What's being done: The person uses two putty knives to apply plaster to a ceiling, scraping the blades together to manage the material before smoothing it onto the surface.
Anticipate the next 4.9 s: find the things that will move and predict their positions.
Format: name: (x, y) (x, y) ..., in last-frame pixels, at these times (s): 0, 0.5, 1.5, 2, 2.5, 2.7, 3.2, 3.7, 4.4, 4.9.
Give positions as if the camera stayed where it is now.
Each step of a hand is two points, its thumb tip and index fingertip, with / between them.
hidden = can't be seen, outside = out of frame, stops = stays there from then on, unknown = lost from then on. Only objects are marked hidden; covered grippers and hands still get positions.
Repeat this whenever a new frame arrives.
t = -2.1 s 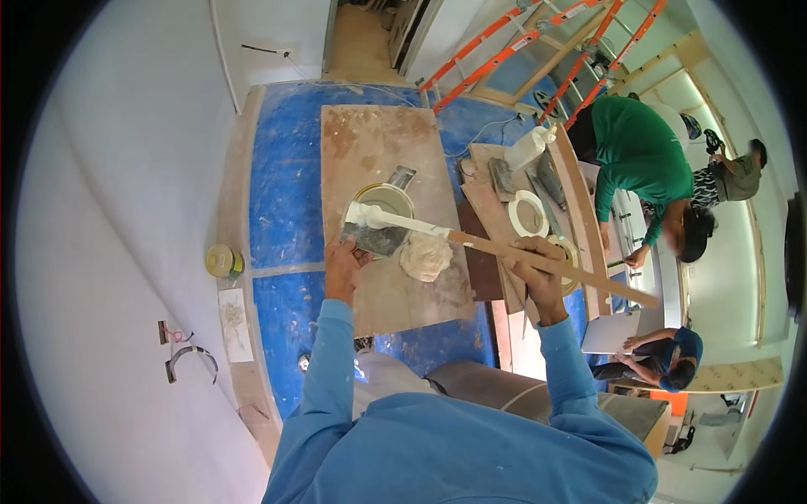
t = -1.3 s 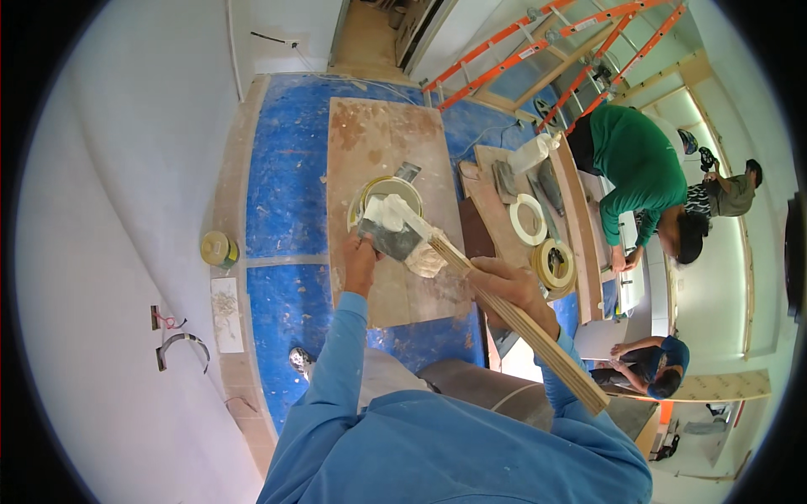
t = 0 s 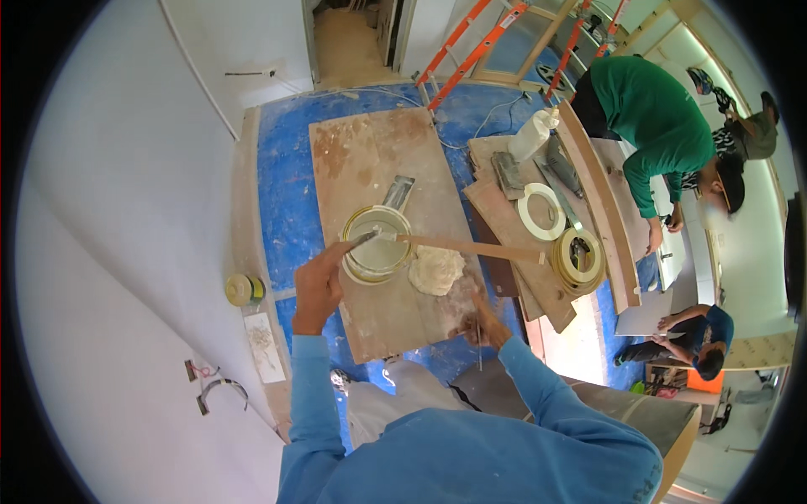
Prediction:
wide steel putty knife: (361, 239) (354, 257) (348, 246) (321, 230) (224, 400) outside outside outside outside outside
wide steel putty knife: (479, 338) (457, 347) (380, 236) (371, 160) (218, 460) outside outside (305, 484) hidden hidden
left hand: (334, 264)/(348, 243) (335, 280)/(334, 268) (332, 282)/(339, 259) (294, 248)/(296, 236) (210, 417)/(199, 394) outside outside outside outside outside
right hand: (476, 292)/(459, 319) (460, 324)/(451, 325) (395, 229)/(385, 212) (399, 181)/(388, 163) (257, 380)/(208, 412) (232, 450)/(207, 472) outside (297, 479)/(291, 475) (332, 460)/(321, 456) (369, 496)/(358, 490)

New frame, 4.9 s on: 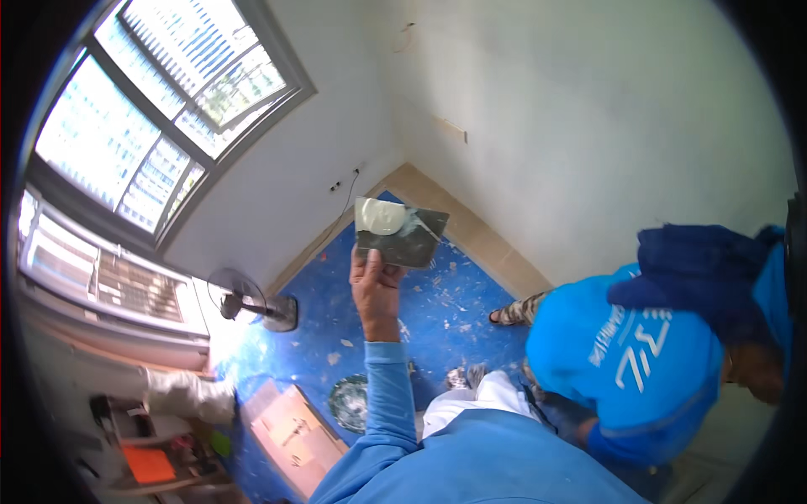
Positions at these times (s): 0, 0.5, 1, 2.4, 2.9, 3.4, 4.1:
wide steel putty knife: (397, 233) (502, 195) (510, 201) (495, 205) (506, 217) (504, 225) (523, 230)
wide steel putty knife: hidden (495, 392) (515, 217) (619, 294) (601, 296) (617, 296) (670, 291)
left hand: (373, 251)/(370, 235) (482, 195)/(487, 190) (492, 201)/(503, 194) (489, 198)/(494, 194) (502, 208)/(506, 206) (498, 213)/(503, 213) (513, 218)/(520, 217)
right hand: (580, 410)/(585, 403) (495, 403)/(502, 403) (518, 220)/(526, 215) (615, 287)/(620, 291) (599, 293)/(599, 295) (619, 294)/(621, 296) (672, 286)/(677, 290)

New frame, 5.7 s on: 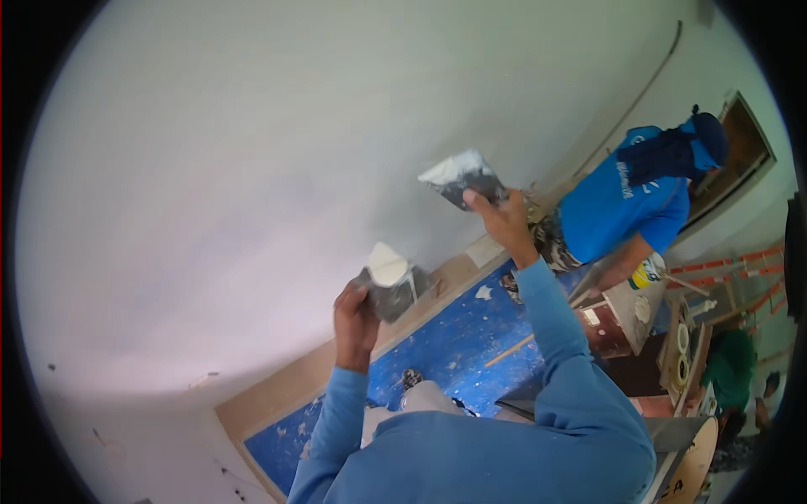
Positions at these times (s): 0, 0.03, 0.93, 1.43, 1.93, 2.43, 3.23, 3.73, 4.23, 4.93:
wide steel putty knife: (393, 282) (388, 281) (362, 296) (381, 335) (362, 363) (366, 376) (362, 387) (360, 374) (353, 365) (366, 349)
wide steel putty knife: (464, 180) (448, 196) (425, 294) (441, 291) (454, 260) (403, 275) (453, 241) (495, 198) (533, 148) (564, 79)
left hand: (361, 291)/(370, 277) (359, 289)/(368, 275) (346, 319)/(345, 301) (364, 345)/(364, 335) (345, 369)/(343, 356) (346, 381)/(344, 371) (342, 395)/(342, 386) (334, 383)/(336, 373) (327, 372)/(330, 361) (337, 358)/(340, 346)
right hand: (476, 187)/(471, 181) (465, 207)/(459, 195) (441, 290)/(429, 275) (452, 290)/(445, 271) (449, 263)/(448, 263) (407, 278)/(407, 274) (452, 236)/(453, 232) (490, 191)/(493, 186) (531, 137)/(532, 134) (558, 69)/(562, 69)

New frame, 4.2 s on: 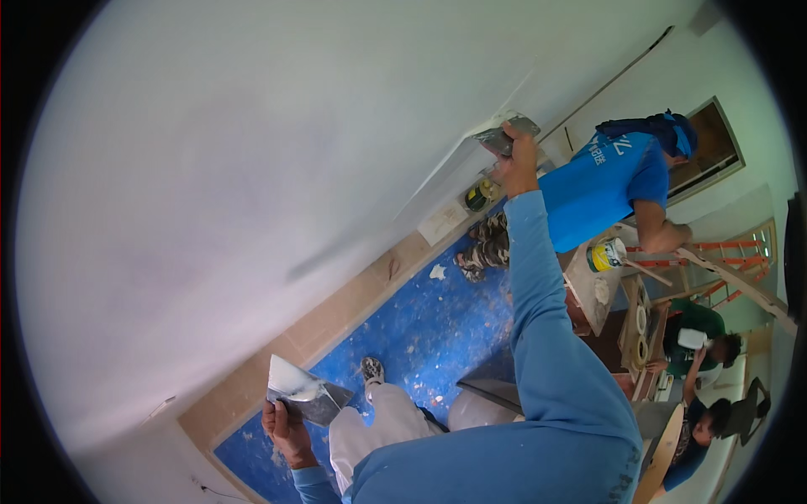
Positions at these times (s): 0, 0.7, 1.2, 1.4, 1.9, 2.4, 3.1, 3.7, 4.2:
wide steel putty knife: (304, 392) (314, 377) (334, 361) (334, 345) (324, 358) (285, 342) (276, 378) (320, 410) (330, 407)
wide steel putty knife: (507, 135) (561, 62) (477, 150) (391, 252) (347, 328) (342, 336) (376, 291) (384, 242) (378, 264)
left hand: (277, 403)/(279, 389) (285, 391)/(286, 376) (298, 373)/(302, 351) (304, 354)/(309, 333) (284, 368)/(285, 347) (278, 370)/(271, 346) (264, 395)/(262, 384) (304, 421)/(306, 418) (314, 419)/(316, 416)
right hand: (507, 122)/(506, 118) (556, 49)/(559, 50) (476, 156)/(470, 153) (408, 278)/(398, 257) (367, 337)/(335, 317) (356, 335)/(346, 313) (381, 296)/(375, 282) (371, 249)/(378, 240) (377, 265)/(377, 263)

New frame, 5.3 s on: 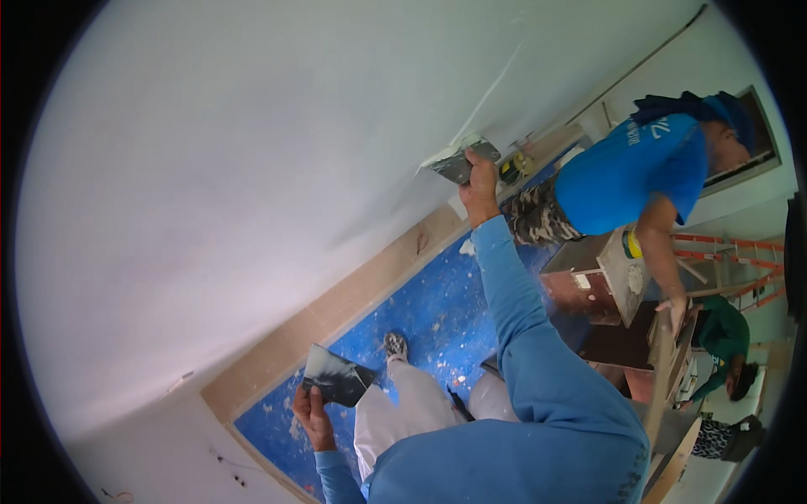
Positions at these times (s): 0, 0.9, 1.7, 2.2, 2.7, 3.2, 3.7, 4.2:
wide steel putty knife: (337, 377) (328, 373) (366, 349) (337, 373) (319, 368) (308, 381) (334, 423) (338, 416)
wide steel putty knife: (462, 160) (577, 46) (414, 291) (377, 330) (360, 340) (405, 281) (402, 232) (403, 244)
left hand: (313, 388)/(319, 382) (300, 385)/(310, 377) (331, 361)/(342, 343) (297, 375)/(302, 357) (304, 387)/(302, 367) (292, 396)/(291, 390) (315, 436)/(319, 432) (321, 431)/(325, 428)
right hand: (465, 149)/(467, 144) (586, 22)/(580, 23) (427, 309)/(412, 284) (401, 339)/(365, 314) (362, 344)/(356, 319) (406, 285)/(398, 271) (386, 233)/(388, 234) (398, 245)/(396, 241)

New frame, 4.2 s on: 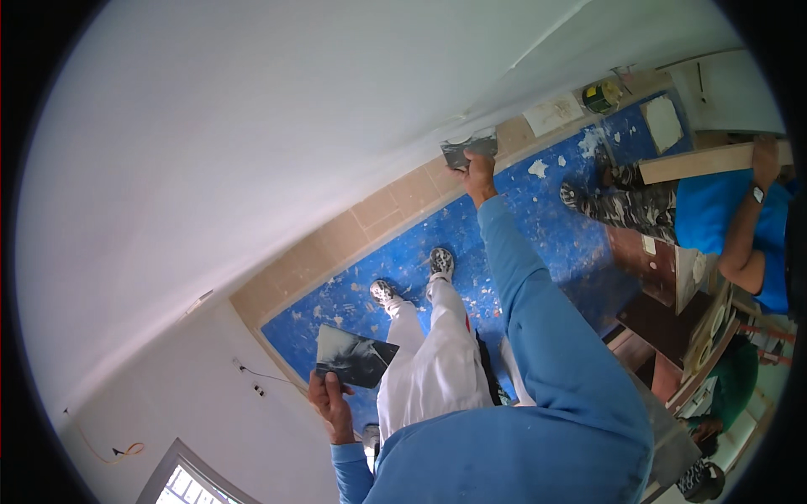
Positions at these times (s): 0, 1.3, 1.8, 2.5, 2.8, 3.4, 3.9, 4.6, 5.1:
wide steel putty knife: (353, 357) (339, 322) (330, 320) (335, 332) (318, 305) (230, 337) (300, 320) (323, 312) (297, 362)
wide steel putty knife: (469, 149) (578, 27) hidden outside (317, 381) (375, 274) (344, 358) (375, 317) (440, 178)
left hand: (329, 373)/(336, 368) (313, 333)/(320, 325) (301, 329)/(311, 326) (291, 337)/(303, 320) (285, 316)/(296, 300) (238, 348)/(249, 340) (279, 332)/(287, 315) (296, 347)/(303, 333) (280, 370)/(280, 360)
right hand: (464, 149)/(461, 144) (587, 8)/(583, 3) unknown

